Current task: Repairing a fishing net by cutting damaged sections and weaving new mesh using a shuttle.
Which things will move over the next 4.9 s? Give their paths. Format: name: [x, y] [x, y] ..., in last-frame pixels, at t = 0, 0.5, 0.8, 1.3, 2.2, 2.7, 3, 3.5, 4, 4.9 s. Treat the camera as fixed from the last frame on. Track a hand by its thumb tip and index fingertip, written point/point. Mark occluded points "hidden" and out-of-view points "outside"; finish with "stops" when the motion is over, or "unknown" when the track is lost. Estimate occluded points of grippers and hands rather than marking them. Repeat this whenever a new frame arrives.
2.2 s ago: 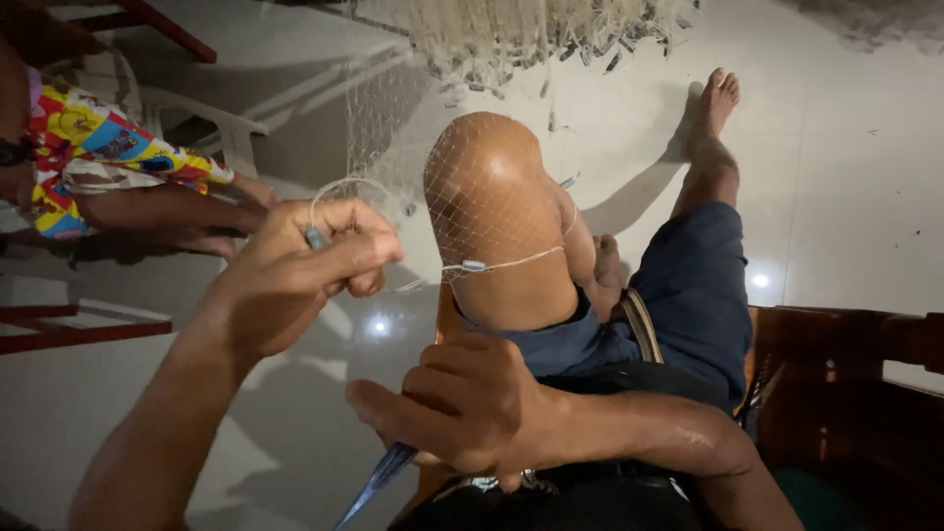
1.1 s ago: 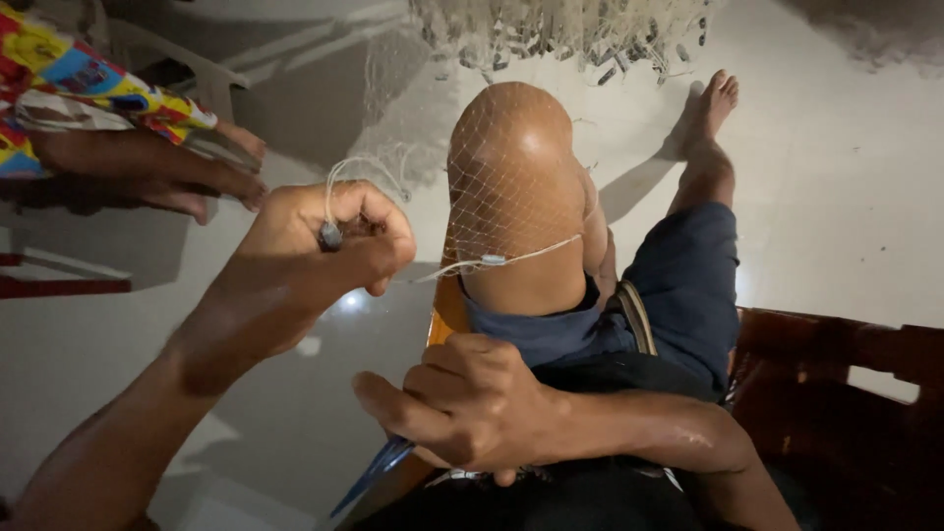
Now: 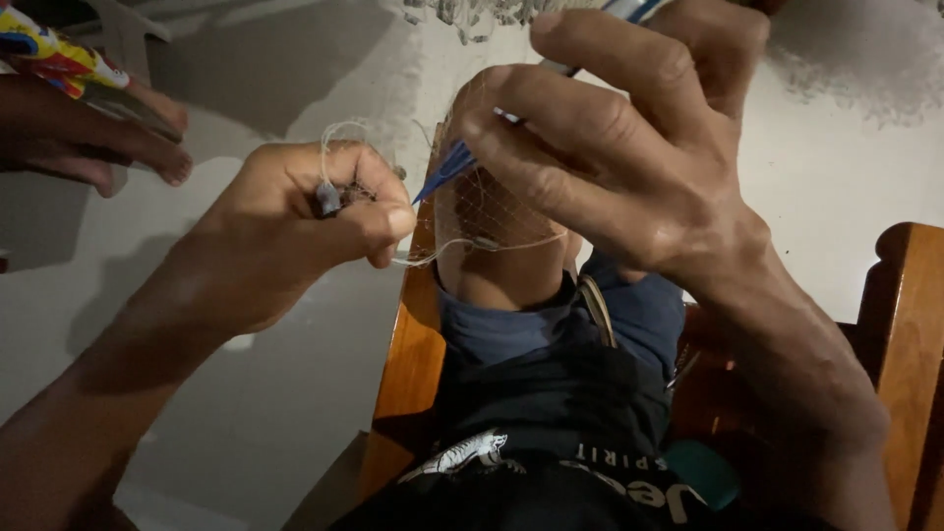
blue netting shuttle: [516, 103] [484, 137] [538, 149] [574, 173] [518, 201] [531, 293] [538, 340] [548, 398] [487, 470] [637, 476]
fishing net with sinkers: [457, 192] [465, 204] [469, 183] [482, 165] [488, 156] [493, 194] [488, 194] [484, 197] [493, 195] [507, 189]
left hand: [404, 214]/[396, 238] [430, 222]/[415, 241] [479, 234]/[464, 245] [495, 242]/[459, 263] [484, 237]/[464, 249] [458, 197]/[436, 213] [445, 230]/[427, 243] [444, 235]/[429, 251] [458, 256]/[440, 277] [442, 276]/[509, 203]
right hand: [471, 127]/[471, 126] [559, 185]/[469, 123] [531, 180]/[509, 168] [525, 220]/[521, 217] [503, 259]/[478, 270] [542, 449]/[522, 409] [501, 326]/[505, 308] [530, 381]/[509, 356] [476, 460]/[449, 414] [572, 423]/[551, 408]

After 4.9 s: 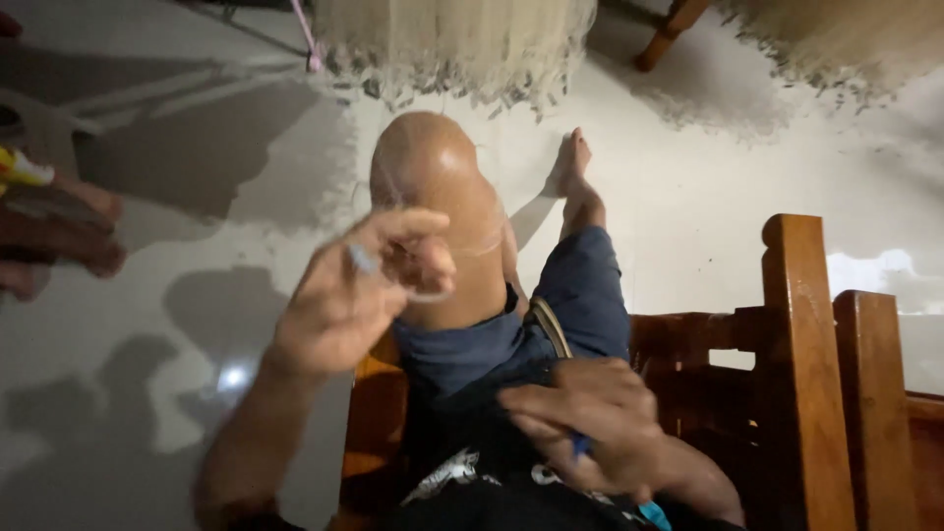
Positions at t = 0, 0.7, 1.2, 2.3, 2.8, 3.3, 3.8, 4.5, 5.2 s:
blue netting shuttle: [580, 444] [461, 483] [539, 315] [526, 248] [523, 238] [429, 262] [461, 318] [511, 428] [467, 398]
fishing net with sinkers: [428, 214] [396, 229] [379, 213] [364, 222] [367, 218] [377, 227] [401, 220] [414, 215] [416, 213]
left hand: [382, 293]/[432, 227] [283, 252]/[293, 246] [233, 298]/[370, 221] [239, 313]/[397, 235] [248, 307]/[405, 231] [355, 374]/[380, 315] [401, 270]/[417, 291] [389, 290]/[359, 307] [421, 273]/[382, 282]
right hand: [519, 410]/[498, 401] [422, 466]/[401, 431] [542, 345]/[513, 287] [482, 230]/[441, 263] [448, 247]/[435, 250] [428, 324]/[417, 328] [479, 363]/[471, 395] [500, 439]/[476, 414] [471, 410]/[435, 392]

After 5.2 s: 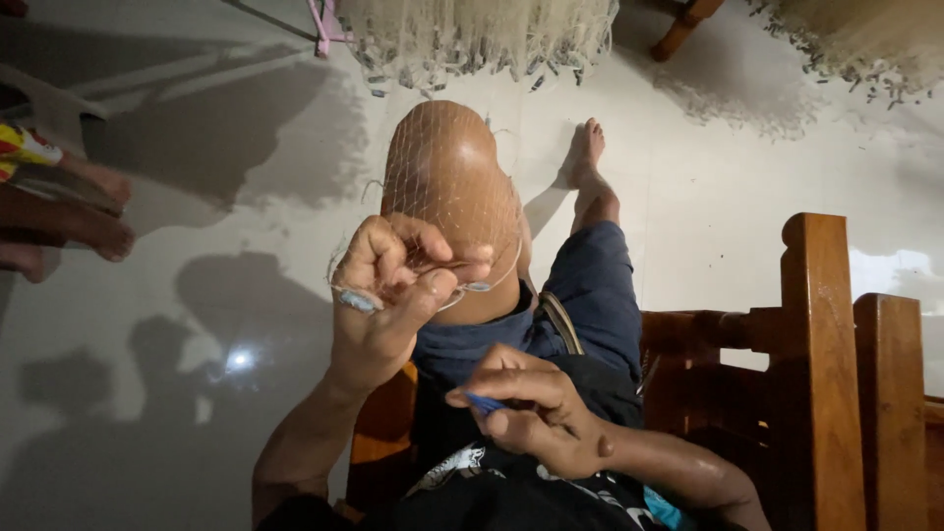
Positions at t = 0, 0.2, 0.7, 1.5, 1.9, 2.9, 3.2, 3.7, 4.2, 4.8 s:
blue netting shuttle: [487, 404] [482, 406] [548, 151] [504, 339] [583, 303] [533, 376] [542, 336] [554, 307] [549, 302] [537, 277]
fishing net with sinkers: [440, 211] [444, 206] [424, 209] [449, 202] [452, 195] [465, 211] [481, 218] [481, 220] [474, 212] [468, 211]
left hand: [443, 274]/[403, 282] [446, 256]/[400, 272] [416, 266]/[380, 296] [454, 259]/[419, 291] [454, 259]/[425, 290] [421, 250]/[402, 271] [432, 248]/[406, 269] [450, 239]/[450, 262] [443, 236]/[425, 281] [442, 220]/[421, 285]
right hand: [491, 417]/[453, 396] [495, 410]/[452, 389] [503, 169]/[487, 186] [512, 354]/[498, 386] [563, 299]/[561, 278] [487, 345]/[474, 322] [488, 307]/[457, 296] [493, 304]/[471, 307] [491, 291]/[464, 293] [476, 281]/[465, 288]

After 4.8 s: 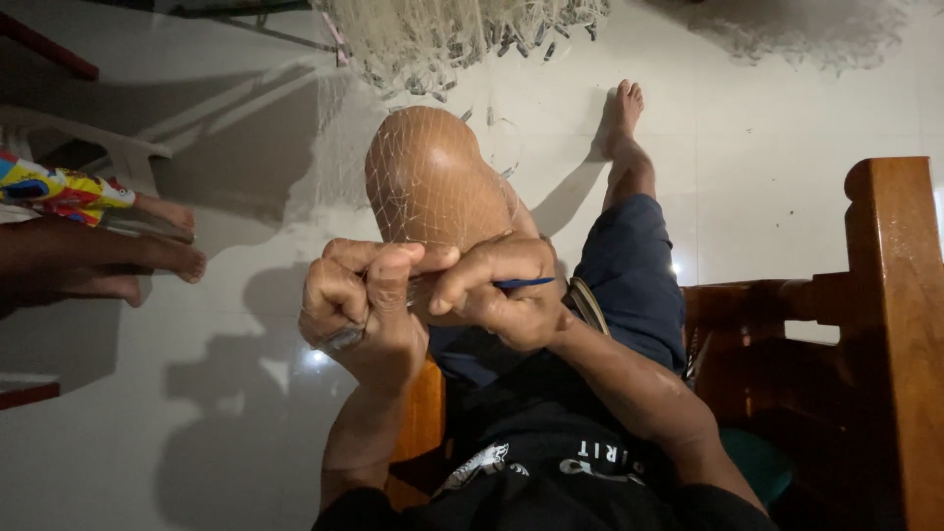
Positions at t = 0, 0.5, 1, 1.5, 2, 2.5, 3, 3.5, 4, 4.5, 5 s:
blue netting shuttle: [509, 285] [515, 286] [504, 306] [494, 313] [487, 309] [492, 306] [487, 305] [417, 388] [483, 333] [478, 358] [481, 371]
fishing net with sinkers: [428, 226] [426, 226] [423, 223] [418, 222] [412, 222] [410, 219] [412, 218] [414, 232] [404, 235] [387, 244] [389, 241]
left hand: [398, 240]/[389, 306] [388, 245]/[388, 301] [374, 256]/[382, 302] [375, 250]/[351, 319] [389, 253]/[353, 316] [387, 251]/[347, 319] [383, 249]/[347, 314] [323, 292]/[334, 309] [323, 278]/[331, 290] [332, 290]/[327, 310] [360, 293]/[322, 309]
right hand: [445, 295]/[436, 303] [446, 299]/[440, 312] [443, 288]/[425, 310] [427, 301]/[412, 328] [431, 315]/[410, 330] [442, 313]/[424, 323] [430, 312]/[416, 316] [426, 382]/[385, 319] [453, 285]/[447, 279] [463, 297]/[440, 303] [456, 316]/[441, 312]

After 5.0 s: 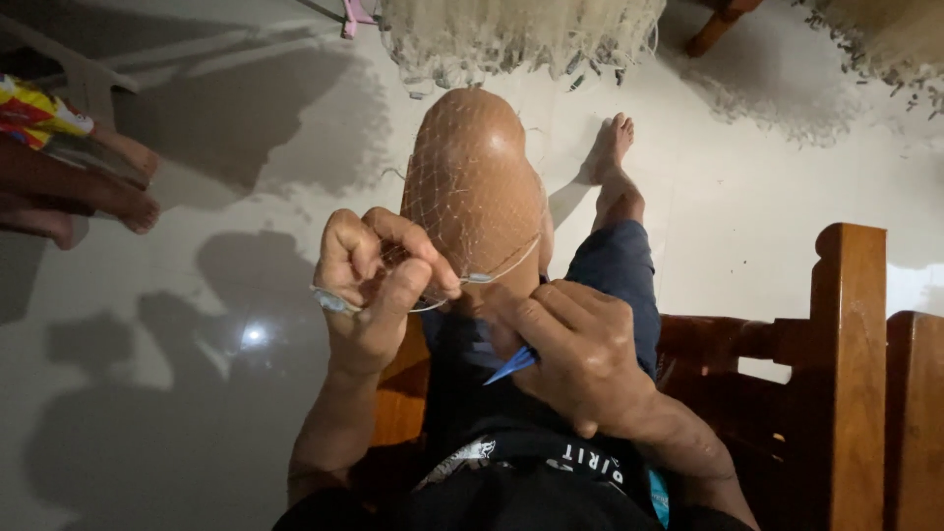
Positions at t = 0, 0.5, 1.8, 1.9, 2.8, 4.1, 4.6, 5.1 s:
blue netting shuttle: [524, 358] [546, 310] [721, 13] [700, 28] [545, 136] [500, 297] [510, 244] [441, 302]
fishing net with sinkers: [457, 214] [456, 216] [457, 206] [457, 210] [451, 208] [469, 201] stops
left hand: [419, 261]/[375, 272] [408, 256]/[376, 278] [438, 259]/[380, 265] [440, 267]/[381, 271] [423, 297]/[370, 291] [479, 246]/[448, 243] [432, 236]/[413, 215] [420, 225]/[422, 220]
right hand: [503, 301]/[491, 294] [544, 311]/[539, 248] [942, 88]/[886, 19] [880, 25]/[905, 19] [504, 165]/[492, 166] [493, 306]/[522, 355] [497, 261]/[509, 220] [442, 288]/[428, 276]

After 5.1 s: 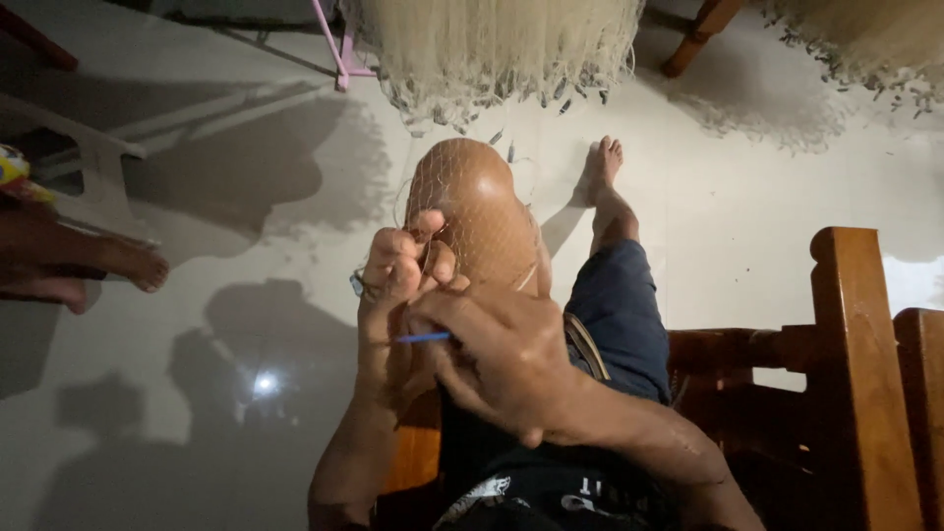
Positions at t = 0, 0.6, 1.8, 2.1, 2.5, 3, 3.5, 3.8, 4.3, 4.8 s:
blue netting shuttle: [435, 336] [423, 370] [471, 463] [519, 405] [556, 292] [488, 267] [471, 273] [486, 301] [385, 404] hidden
fishing net with sinkers: [460, 236] [464, 231] [488, 232] [471, 245] [448, 252] [436, 249] [433, 250] [436, 256] [451, 244] [456, 248]
left hand: [410, 264]/[412, 260] [425, 273]/[414, 267] [464, 259]/[432, 266] [397, 258]/[397, 263] [360, 291]/[369, 288] [359, 298]/[369, 293] [358, 304]/[369, 298] [358, 298]/[366, 293] [362, 273]/[371, 271] [408, 329]/[362, 276]
right hand: [435, 322]/[420, 312] [429, 341]/[403, 329] [483, 476]/[440, 390] [549, 380]/[518, 343] [553, 322]/[516, 271] [510, 294]/[488, 252] [514, 349]/[472, 263] [482, 307]/[466, 284] [376, 407]/[360, 419] [229, 524]/outside

